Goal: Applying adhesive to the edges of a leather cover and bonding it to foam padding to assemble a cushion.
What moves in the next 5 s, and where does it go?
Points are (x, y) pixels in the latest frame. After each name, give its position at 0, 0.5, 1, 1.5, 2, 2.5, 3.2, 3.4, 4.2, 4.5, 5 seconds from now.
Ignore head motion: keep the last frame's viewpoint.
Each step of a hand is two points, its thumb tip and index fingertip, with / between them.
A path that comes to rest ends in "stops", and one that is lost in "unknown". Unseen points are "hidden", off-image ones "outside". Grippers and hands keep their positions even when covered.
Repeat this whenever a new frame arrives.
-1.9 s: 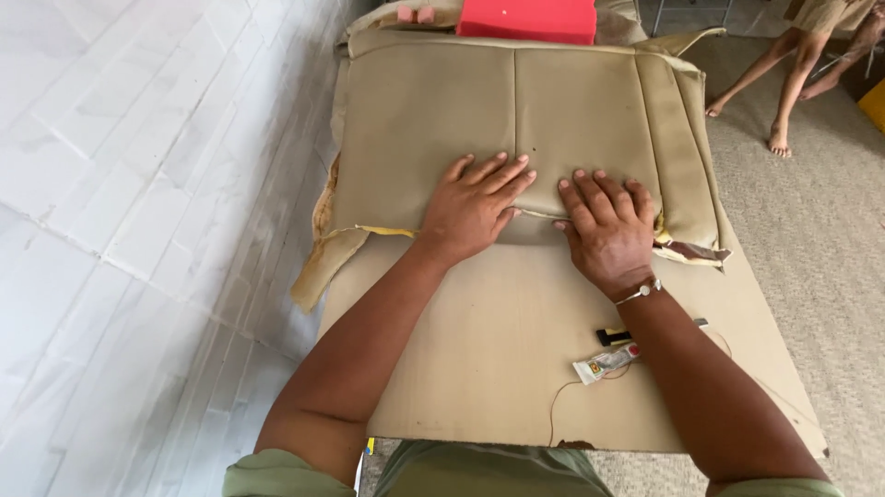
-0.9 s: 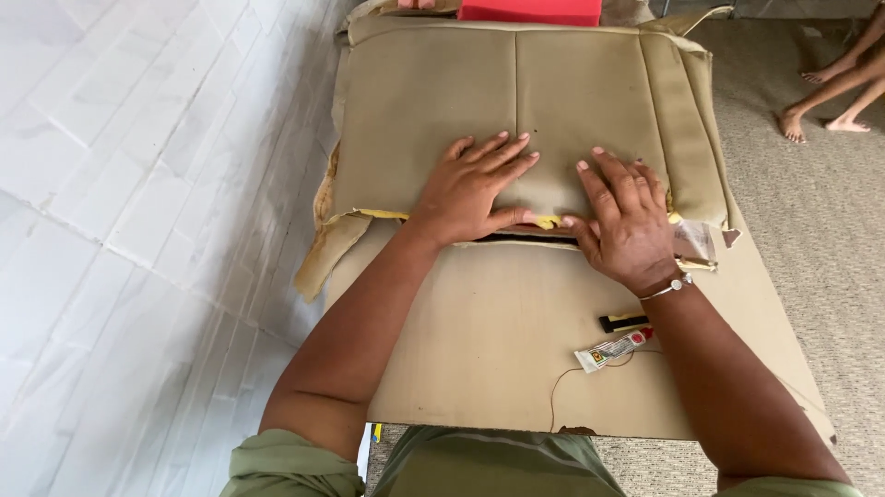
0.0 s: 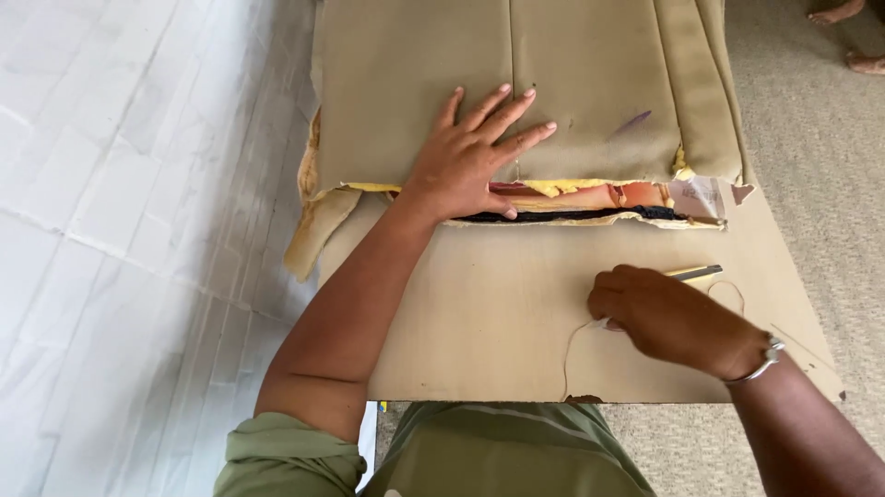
white glue tube with red nozzle: (604, 322) (646, 146) (591, 144) (590, 164) (653, 136) (682, 143) (622, 182) (599, 191) (581, 199) (589, 199) (584, 206)
left hand: (511, 217)/(550, 126) (528, 203)/(548, 127) (563, 178)/(552, 162) (562, 186)/(554, 177) (563, 203)/(550, 165) (548, 151)/(544, 152) (554, 148)/(544, 149) stops
right hand: (610, 321)/(610, 329) (675, 129)/(677, 125) (623, 137)/(625, 130) (626, 145)/(602, 147) (645, 135)/(623, 126) (658, 135)/(660, 124) (599, 175)/(602, 164) (577, 179)/(578, 169) (576, 186)/(568, 177) (581, 185)/(578, 171) (578, 189)/(567, 182)

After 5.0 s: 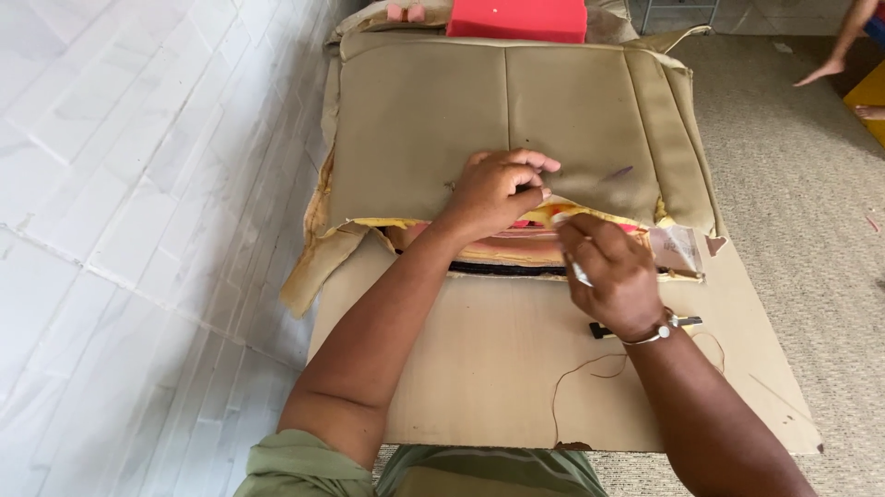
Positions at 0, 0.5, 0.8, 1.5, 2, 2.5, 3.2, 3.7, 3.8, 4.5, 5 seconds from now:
white glue tube with red nozzle: (574, 255) (601, 249) (574, 248) (629, 252) (568, 228) (576, 210) (573, 219) (584, 219) (606, 212) (723, 210) (705, 201)
left hand: (547, 196)/(539, 199) (547, 193)/(539, 198) (545, 196)/(537, 200) (547, 199)/(540, 202) (549, 198)/(541, 200) (553, 210)/(549, 190) (552, 195)/(543, 193) (564, 209)/(559, 172) (556, 184)/(548, 167) (538, 151)/(523, 161) (537, 154)/(522, 163)
right hand: (568, 239)/(558, 232) (582, 235)/(582, 226) (560, 235)/(557, 228) (608, 231)/(602, 222) (583, 226)/(571, 189) (580, 205)/(568, 192) (585, 217)/(571, 191) (602, 220)/(582, 197) (610, 218)/(596, 180) (713, 186)/(711, 188) (693, 187)/(688, 183)

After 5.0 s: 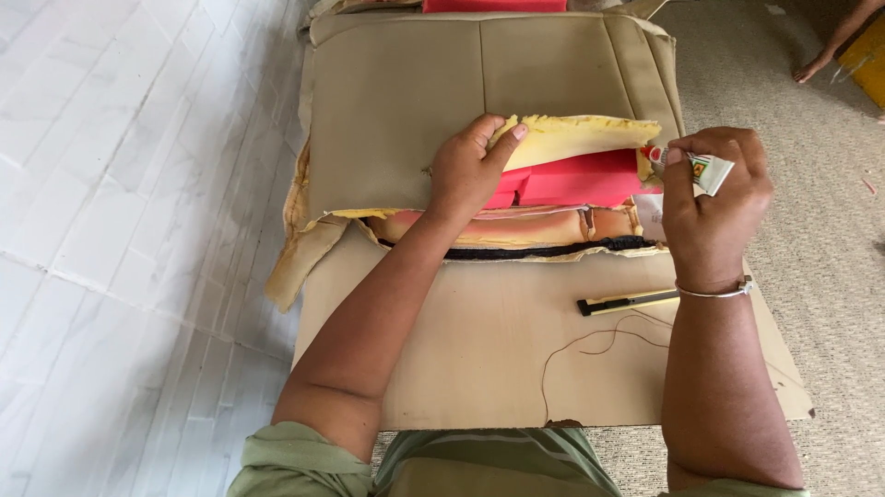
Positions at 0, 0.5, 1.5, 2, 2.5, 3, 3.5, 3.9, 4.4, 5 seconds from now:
white glue tube with red nozzle: (696, 167) (687, 171) (679, 176) (759, 186) (747, 176) (746, 178) (743, 176) (751, 172) (677, 150) (575, 144)
left hand: (521, 129)/(507, 140) (526, 132)/(511, 147) (529, 135)/(513, 147) (558, 179)/(527, 178) (634, 167)/(638, 166) (619, 170)/(637, 178) (616, 172)/(629, 183) (604, 201)/(628, 194) (493, 189)/(494, 145) (472, 166)/(473, 164)
right hand: (682, 153)/(677, 150) (672, 150)/(672, 152) (664, 154)/(662, 160) (743, 177)/(742, 169) (741, 174)/(732, 161) (735, 169)/(730, 164) (733, 169)/(728, 163) (735, 162)/(733, 155) (674, 135)/(675, 136) (580, 122)/(558, 123)

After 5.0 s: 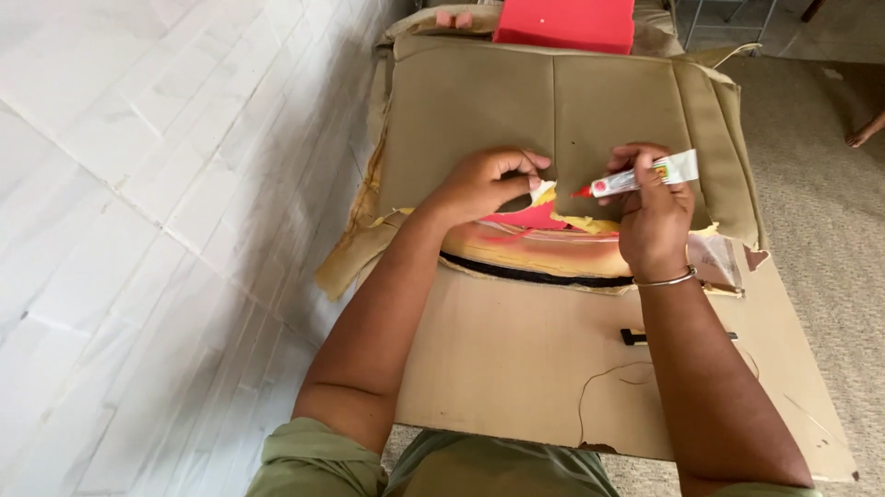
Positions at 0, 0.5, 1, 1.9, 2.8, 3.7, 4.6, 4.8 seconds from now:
white glue tube with red nozzle: (639, 177) (616, 185) (606, 194) (649, 174) (673, 172) (607, 217) (585, 225) (597, 218)
left hand: (535, 186)/(535, 184) (537, 188)/(537, 187) (530, 181)/(536, 180) (535, 228)/(546, 183) (542, 225)/(549, 196) (537, 219)/(545, 183) (544, 202)/(544, 206) (547, 207)/(543, 207)
right hand: (647, 157)/(623, 156) (610, 170)/(602, 171) (588, 184)/(587, 183) (664, 154)/(649, 164) (690, 149)/(658, 152) (598, 220)/(595, 200) (591, 212)/(585, 206) (603, 208)/(593, 203)

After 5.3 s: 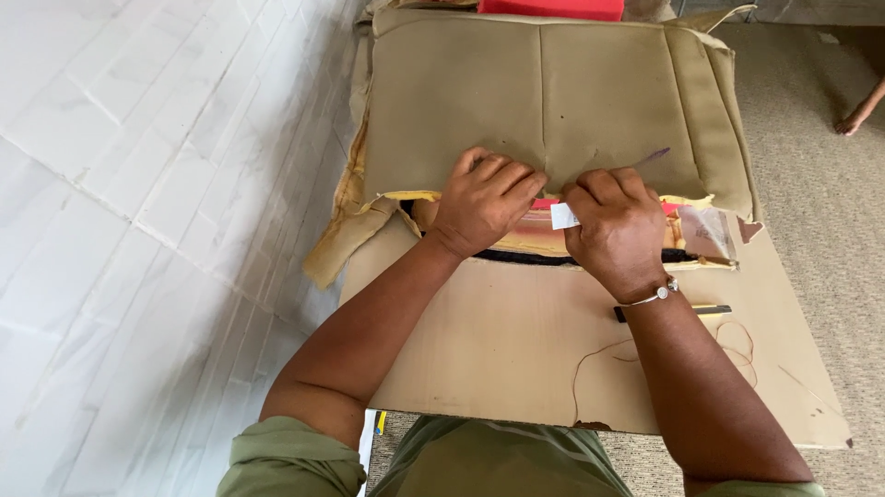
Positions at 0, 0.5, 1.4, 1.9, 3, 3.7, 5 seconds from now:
white glue tube with red nozzle: (566, 215) (558, 213) (501, 303) (526, 321) stops
left hand: (537, 183)/(539, 181) (541, 177)/(534, 185) (548, 186)/(548, 174) (539, 192)/(540, 185) (554, 189)/(582, 152) (559, 188)/(583, 149) (552, 184)/(590, 196)
right hand: (580, 198)/(567, 199) (572, 205)/(560, 190) (502, 316)/(506, 301) (540, 279)/(546, 274) (557, 220)/(565, 206) (571, 236)/(575, 232) (652, 192)/(658, 168)

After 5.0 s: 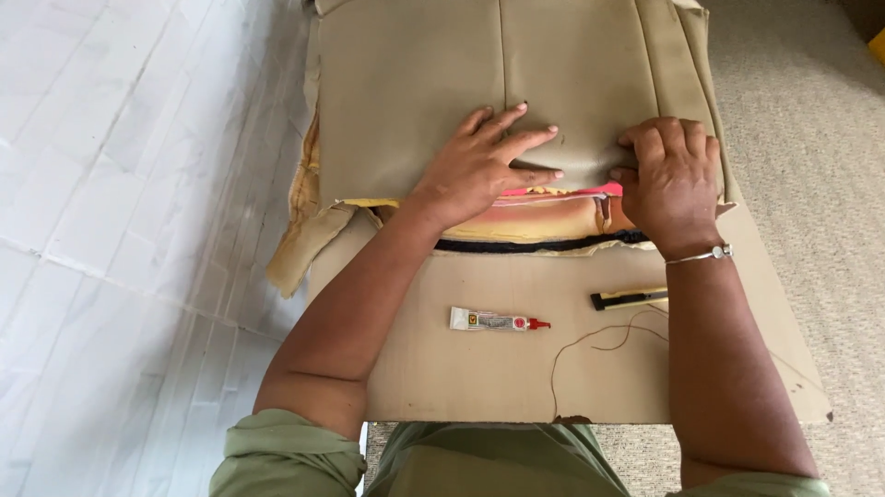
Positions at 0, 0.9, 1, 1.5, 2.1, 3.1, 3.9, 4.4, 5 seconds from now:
left hand: (518, 169)/(558, 181) (519, 168)/(554, 178) (519, 169)/(549, 175) (517, 178)/(550, 175) (520, 175)/(549, 170) (525, 175)/(547, 171) (520, 183)/(554, 138) (490, 156)/(528, 140) (515, 173)/(517, 159)
right hand: (623, 170)/(628, 145) (650, 183)/(622, 139) (592, 196)/(582, 178) (527, 248)/(528, 242) (523, 248)/(524, 241) (521, 250)/(519, 245) (524, 190)/(529, 188) (547, 188)/(535, 189) (534, 179)/(535, 180)

